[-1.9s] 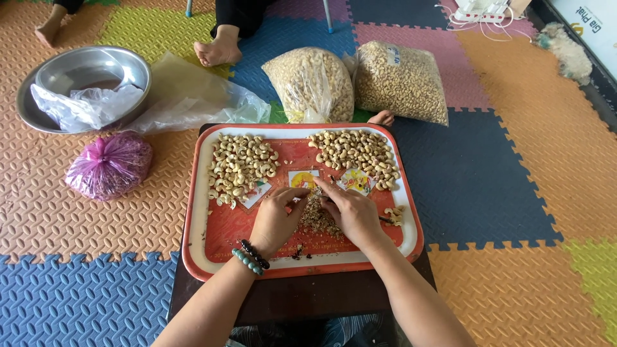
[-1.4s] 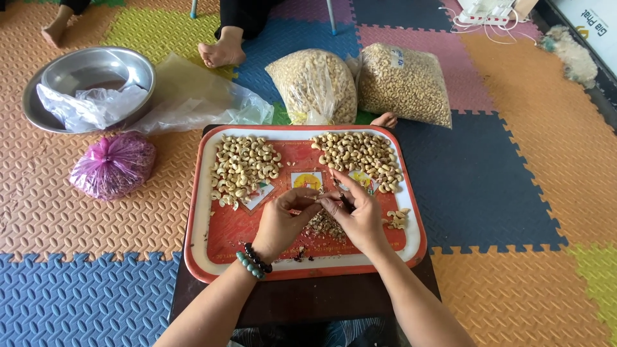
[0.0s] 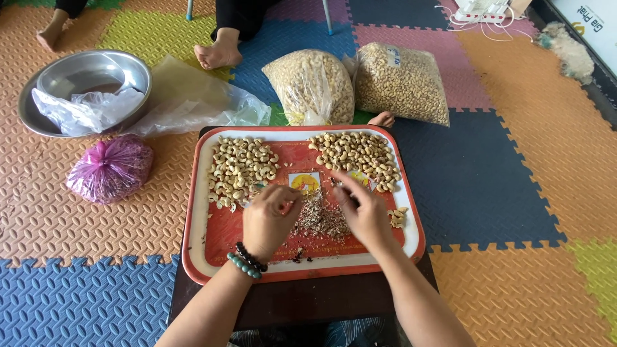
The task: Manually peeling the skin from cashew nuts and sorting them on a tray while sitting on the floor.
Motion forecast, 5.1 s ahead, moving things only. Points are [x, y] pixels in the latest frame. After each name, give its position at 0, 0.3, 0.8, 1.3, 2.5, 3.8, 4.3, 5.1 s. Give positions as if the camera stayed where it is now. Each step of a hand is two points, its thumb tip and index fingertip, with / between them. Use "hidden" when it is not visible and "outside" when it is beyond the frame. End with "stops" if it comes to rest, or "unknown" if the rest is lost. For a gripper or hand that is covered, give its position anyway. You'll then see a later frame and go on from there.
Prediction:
small dark-handled peeling knife: [352, 198] [403, 180] [369, 189] [345, 205] [340, 209] stops
cashew nut: hidden [385, 181] [349, 185] [318, 200] [312, 194] stops
left hand: [297, 194]/[297, 199] [281, 192]/[286, 184] [306, 200]/[309, 187] [320, 205]/[319, 196] [310, 199]/[312, 191] stops
right hand: [335, 188]/[331, 173] [389, 181]/[398, 156] [351, 182]/[358, 155] [321, 203]/[330, 170] [322, 201]/[314, 191] stops

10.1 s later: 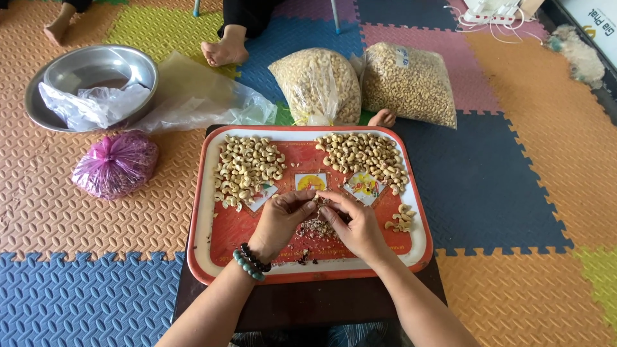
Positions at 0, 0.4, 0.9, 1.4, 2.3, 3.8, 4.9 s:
small dark-handled peeling knife: [342, 214] [344, 218] [342, 214] [344, 214] [394, 185] [343, 215] [344, 215]
cashew nut: hidden hidden hidden hidden [379, 183] [316, 195] [317, 197]
left hand: [313, 204]/[314, 195] [315, 204]/[315, 199] [316, 205]/[312, 197] [319, 206]/[313, 198] [304, 199]/[305, 185] [315, 205]/[313, 189] [312, 202]/[315, 190]
right hand: [323, 205]/[318, 187] [330, 207]/[317, 192] [325, 208]/[319, 191] [332, 203]/[324, 190] [385, 193]/[389, 168] [324, 209]/[319, 192] [326, 207]/[320, 195]

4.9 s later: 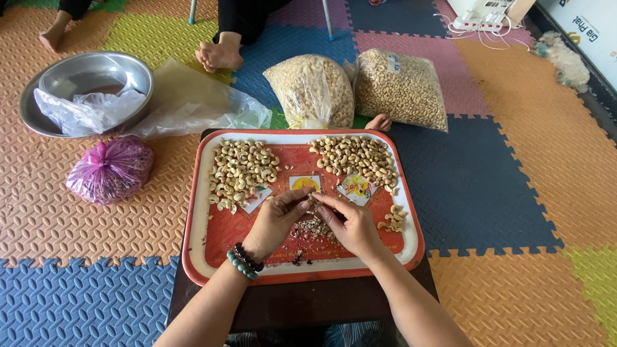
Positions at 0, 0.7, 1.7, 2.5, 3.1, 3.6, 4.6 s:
right hand: [320, 208]/[314, 195] [324, 200]/[319, 193] [318, 210]/[311, 202] [318, 204]/[312, 198] [314, 207]/[310, 190] [316, 208]/[312, 192] [327, 200]/[323, 179]

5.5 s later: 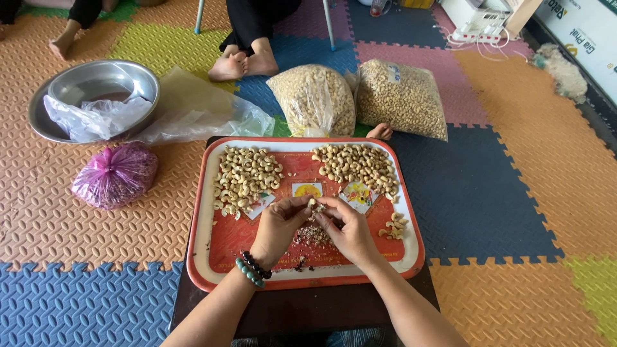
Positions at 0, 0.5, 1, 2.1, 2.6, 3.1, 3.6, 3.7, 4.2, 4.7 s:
right hand: [317, 213]/[317, 197] [318, 214]/[314, 197] [323, 215]/[317, 199] [323, 212]/[316, 203] [321, 214]/[314, 203] [319, 216]/[313, 202] [320, 214]/[313, 204] [318, 216]/[311, 209] [316, 216]/[314, 201] [319, 217]/[314, 203]

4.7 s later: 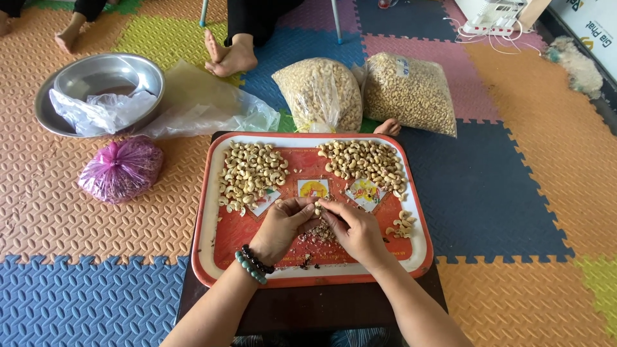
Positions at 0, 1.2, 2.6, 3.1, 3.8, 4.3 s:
small dark-handled peeling knife: [342, 221] [399, 190] [358, 207] [351, 208] [345, 217] [395, 186]
cashew nut: hidden [393, 182] [337, 203] [322, 202] [318, 200] hidden
left hand: [312, 206]/[316, 202] [302, 200]/[308, 195] [323, 217]/[322, 201] [317, 206]/[318, 200] [312, 200]/[314, 201] [320, 222]/[322, 214]
right hand: [325, 214]/[320, 201] [390, 188]/[395, 165] [341, 204]/[340, 176] [328, 207]/[336, 174] [326, 207]/[321, 194] [386, 190]/[392, 163]

